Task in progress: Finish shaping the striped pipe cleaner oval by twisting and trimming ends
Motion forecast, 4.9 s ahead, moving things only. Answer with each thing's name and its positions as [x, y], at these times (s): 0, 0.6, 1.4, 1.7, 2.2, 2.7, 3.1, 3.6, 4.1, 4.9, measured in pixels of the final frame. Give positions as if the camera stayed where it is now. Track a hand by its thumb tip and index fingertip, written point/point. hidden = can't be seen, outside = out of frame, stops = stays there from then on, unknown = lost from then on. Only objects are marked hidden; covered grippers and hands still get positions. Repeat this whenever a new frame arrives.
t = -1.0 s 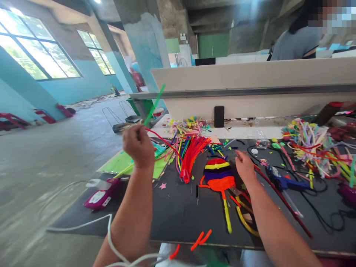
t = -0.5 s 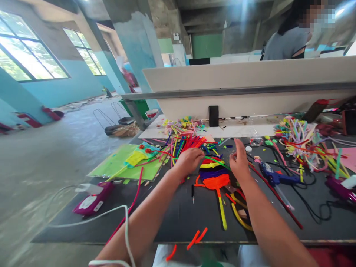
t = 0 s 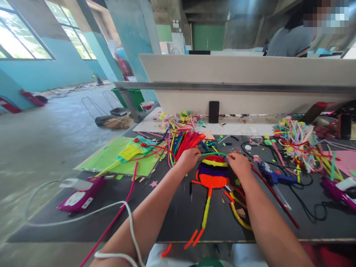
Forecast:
green pipe cleaner: [213, 154] [212, 154] [209, 149] [211, 141] [211, 142] [210, 142] stops
striped pipe cleaner oval with yellow handle: [214, 173] [214, 173] [211, 170] [213, 165] [213, 166] [212, 165] stops
left hand: [199, 154]/[200, 155] [199, 163]/[201, 165] [200, 160]/[198, 161] [200, 154]/[200, 152] [201, 156]/[199, 154] [199, 155]/[197, 153] stops
right hand: [228, 157]/[227, 157] [228, 164]/[228, 167] [224, 159]/[226, 160] [228, 152]/[230, 156] [232, 151]/[234, 155] [230, 153]/[232, 158] [230, 152]/[230, 153] [229, 152]/[230, 155] [227, 154]/[229, 156] [226, 154]/[225, 154]

